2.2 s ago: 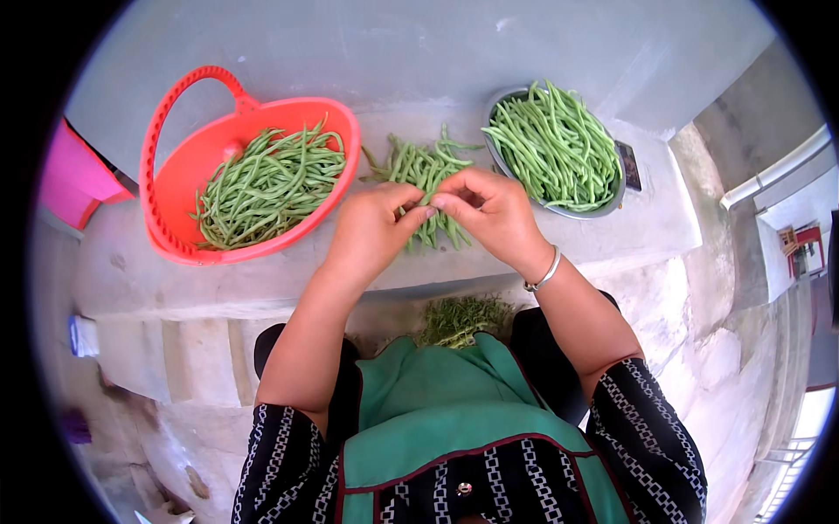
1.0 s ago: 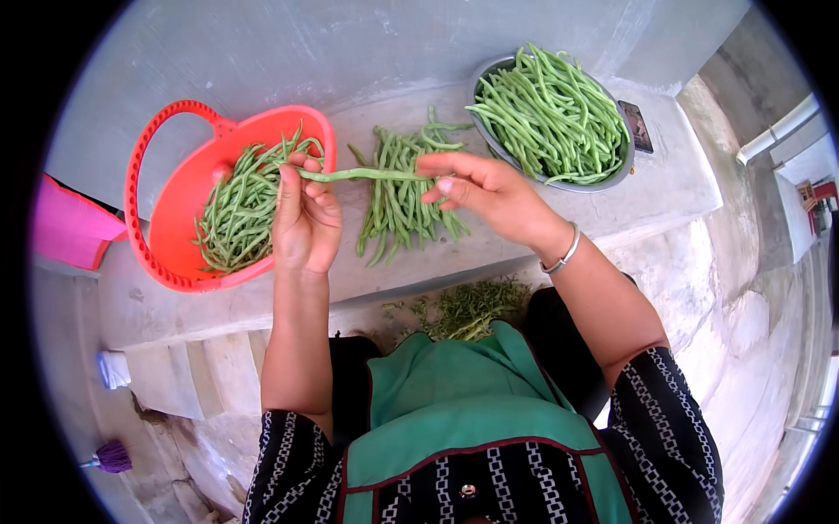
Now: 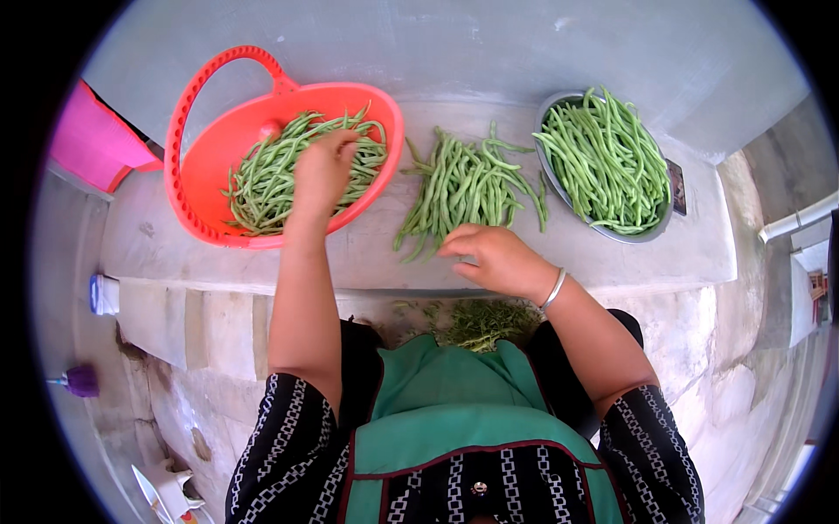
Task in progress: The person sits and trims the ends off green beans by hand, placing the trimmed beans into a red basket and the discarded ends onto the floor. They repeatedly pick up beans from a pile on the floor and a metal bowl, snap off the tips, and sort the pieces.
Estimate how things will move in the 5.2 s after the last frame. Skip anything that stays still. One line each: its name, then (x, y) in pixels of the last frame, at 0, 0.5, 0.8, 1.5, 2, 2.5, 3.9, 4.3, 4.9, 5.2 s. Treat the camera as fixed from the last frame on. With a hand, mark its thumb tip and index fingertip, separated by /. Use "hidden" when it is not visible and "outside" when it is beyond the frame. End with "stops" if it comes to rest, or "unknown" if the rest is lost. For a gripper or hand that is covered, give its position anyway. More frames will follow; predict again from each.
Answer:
long curved green bean: hidden hidden (378, 151) (516, 167) (411, 157) (433, 183) hidden hidden hidden hidden
long green bean: hidden hidden hidden hidden hidden hidden hidden (261, 124) (396, 185) (464, 231)
green bean: hidden hidden hidden hidden hidden hidden hidden hidden (530, 162) (536, 212)
left hand: (357, 151)/(356, 140) (328, 181)/(323, 175) (341, 169)/(345, 152) (476, 200)/(478, 184) (369, 132)/(387, 115) (416, 152)/(439, 143) (301, 221)/(302, 207) (260, 145)/(255, 131) (426, 163)/(425, 157) (510, 220)/(511, 204)
right hand: (455, 264)/(445, 252) (360, 211)/(357, 206) (452, 147)/(444, 127) (563, 150)/(551, 143) (515, 206)/(511, 184) (492, 258)/(494, 260) (345, 180)/(345, 177) (339, 145)/(340, 139) (536, 175)/(531, 160) (534, 219)/(529, 205)

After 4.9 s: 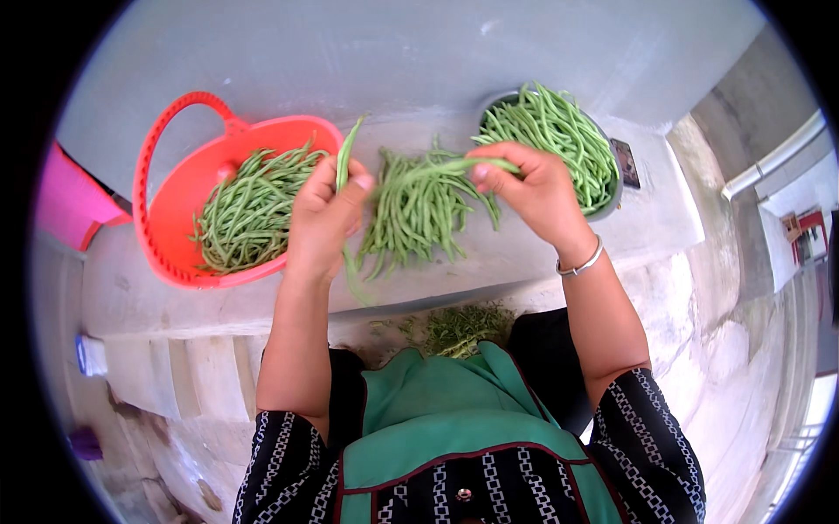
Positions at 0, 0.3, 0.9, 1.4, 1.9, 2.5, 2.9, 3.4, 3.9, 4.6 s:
long green bean: (345, 203) (415, 237) (419, 241) (395, 231) (402, 221) (334, 216) (437, 233) (392, 232) (386, 237) (424, 204)
green bean: (465, 162) (480, 209) (458, 208) (450, 181) (445, 205) (386, 178) (425, 207) (440, 201) (434, 189) hidden
left hand: (369, 179)/(368, 174) (458, 220)/(457, 206) (458, 221)/(458, 208) (432, 201)/(431, 187) (438, 206)/(440, 195) (346, 160)/(342, 149) (442, 232)/(450, 211) (421, 188)/(419, 182) (398, 171)/(407, 173) (427, 212)/(423, 200)
right hand: (473, 172)/(467, 160) (478, 215)/(472, 203) (473, 188)/(469, 181) (478, 180)/(479, 164) (467, 193)/(464, 187) (453, 219)/(458, 212) (466, 230)/(471, 221) (457, 214)/(462, 208) (444, 223)/(442, 208) (442, 203)/(443, 195)

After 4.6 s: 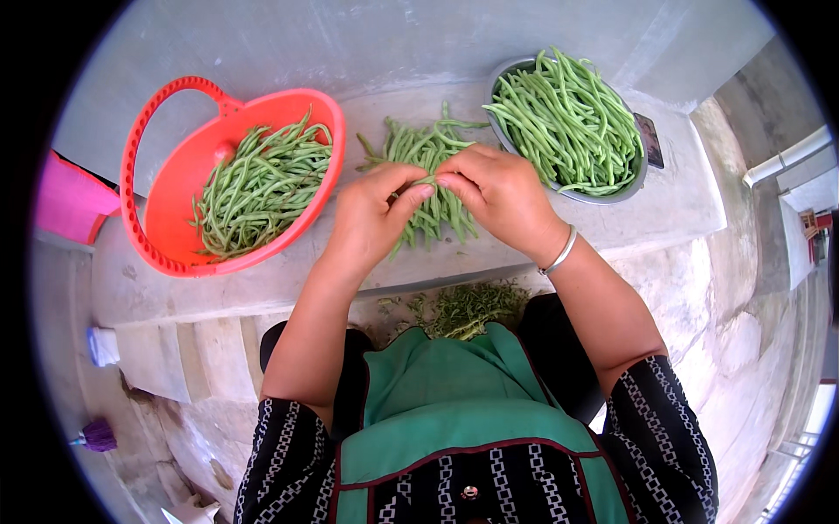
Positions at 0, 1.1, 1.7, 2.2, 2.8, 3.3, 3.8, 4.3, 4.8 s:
long green bean: (425, 182) (372, 189) (358, 195) (344, 166) (464, 125) hidden hidden hidden hidden
green bean: hidden hidden hidden hidden hidden hidden hidden (250, 153) (429, 174)
left hand: (428, 191)/(424, 177) (320, 144)/(351, 125) (286, 135)/(306, 114) (268, 140)/(277, 115) (430, 190)/(431, 179) (379, 182)/(378, 180) (197, 188)/(198, 175) (256, 156)/(270, 143) (417, 208)/(424, 192)
right hand: (445, 181)/(446, 172) (426, 259)/(414, 229) (436, 253)/(409, 229) (422, 237)/(410, 239) (441, 231)/(446, 227) (402, 236)/(404, 230) (268, 194)/(266, 187) (300, 186)/(304, 165) (466, 171)/(459, 149)

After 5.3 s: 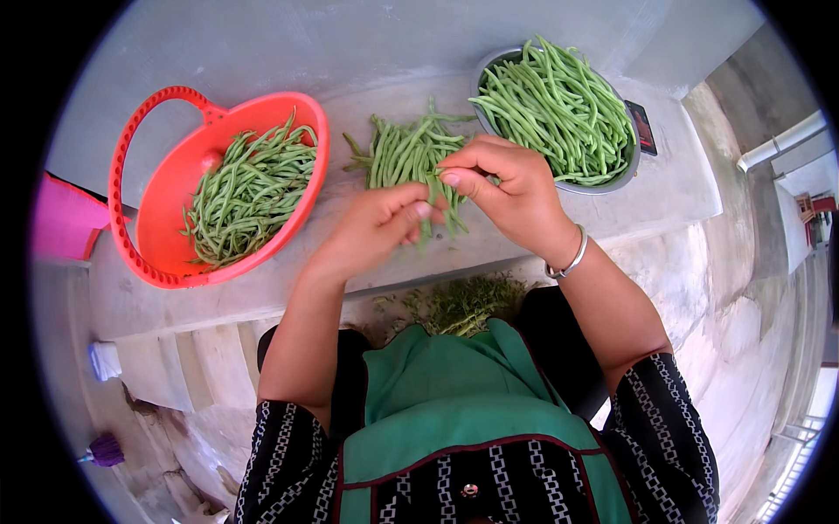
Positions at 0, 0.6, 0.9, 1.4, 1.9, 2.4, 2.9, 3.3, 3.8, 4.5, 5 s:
green bean: (431, 194) (351, 152) (418, 150) hidden hidden hidden hidden hidden hidden hidden hidden
curved green bean: hidden hidden hidden hidden hidden (273, 153) (361, 170) (373, 162) (433, 204) hidden hidden
left hand: (428, 209)/(435, 211) (322, 144)/(340, 127) (414, 190)/(422, 178) (399, 170)/(388, 158) (200, 190)/(207, 181) (262, 152)/(281, 139) (339, 145)/(359, 134) (357, 146)/(374, 136) (445, 194)/(451, 179) (287, 183)/(290, 168) (197, 208)/(191, 194)
right hand: (449, 179)/(449, 170) (424, 204)/(438, 205) (425, 234)/(436, 232) (425, 246)/(427, 236) (278, 183)/(285, 178) (325, 199)/(320, 178) (476, 165)/(465, 143) (472, 167)/(473, 161) (464, 145)/(455, 150) (347, 248)/(351, 241) (249, 163)/(247, 156)

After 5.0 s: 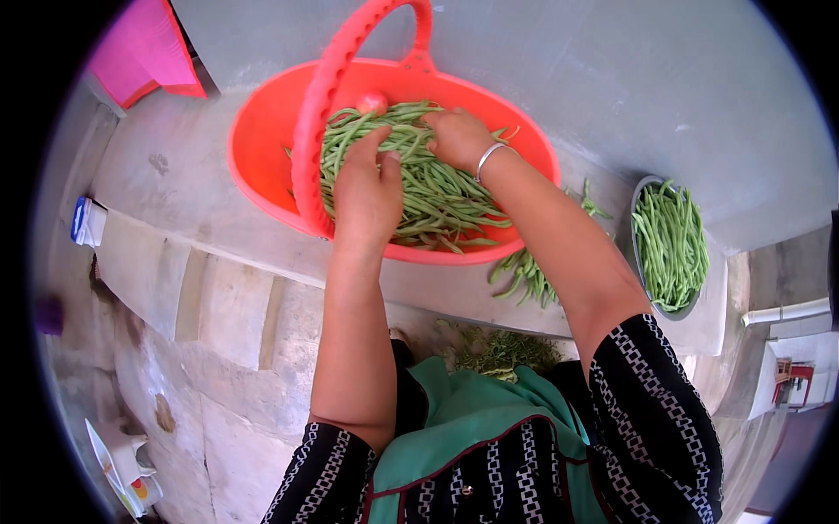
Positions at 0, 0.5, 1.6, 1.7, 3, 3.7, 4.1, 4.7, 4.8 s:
long green bean: hidden (484, 108) (611, 326) (620, 322) (592, 263) (631, 257) (649, 303) (618, 261) (619, 261)
long green bean: hidden (473, 94) (603, 283) (613, 295) (554, 245) (586, 220) (637, 292) (580, 260) (581, 259)
left hand: (387, 154)/(380, 132) (463, 139)/(477, 136) (612, 310)/(611, 298) (612, 316)/(610, 304) (576, 182)/(589, 182) (608, 221)/(615, 196) (637, 304)/(641, 288) (609, 214)/(611, 216) (607, 217)/(609, 219)
right hand: (430, 139)/(427, 129) (509, 139)/(502, 110) (635, 329)/(632, 319) (633, 329)/(631, 319) (653, 301)/(657, 285) (662, 295)/(670, 289) (660, 308)/(670, 304) (624, 323)/(622, 308) (616, 316)/(608, 302)

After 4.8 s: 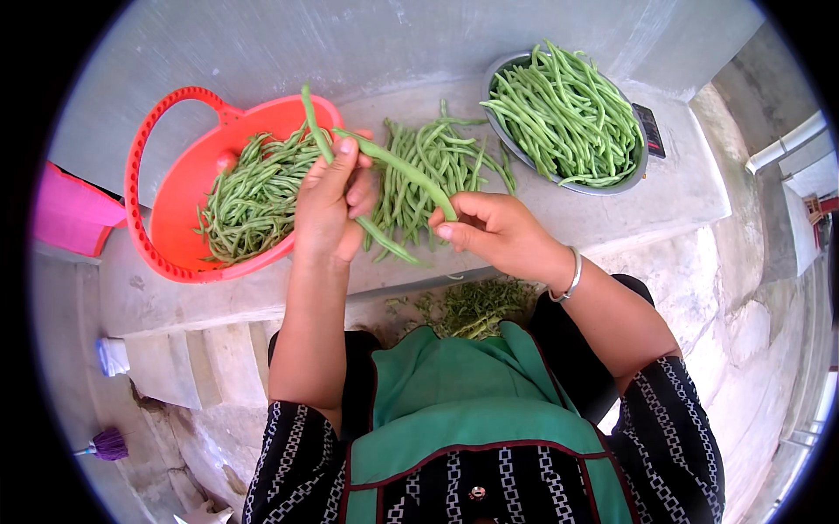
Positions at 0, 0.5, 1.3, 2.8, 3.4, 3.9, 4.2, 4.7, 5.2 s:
long green bean: (404, 166) (430, 158) hidden hidden hidden hidden hidden hidden hidden
long green bean: (343, 194) (389, 230) (439, 228) (465, 213) (364, 200) (432, 172) hidden hidden hidden
left hand: (340, 139)/(360, 136) (406, 182)/(422, 193) (429, 230)/(434, 219) (464, 194)/(456, 186) (348, 149)/(353, 157) (391, 144)/(403, 147) (359, 161)/(362, 153) (254, 172)/(253, 158) (246, 176)/(245, 167)
right hand: (445, 228)/(439, 215) (465, 150)/(457, 123) (459, 232)/(463, 228) (476, 166)/(479, 159) (474, 294)/(477, 284) (444, 222)/(457, 219) (439, 154)/(443, 143) (298, 188)/(293, 182) (343, 201)/(333, 196)

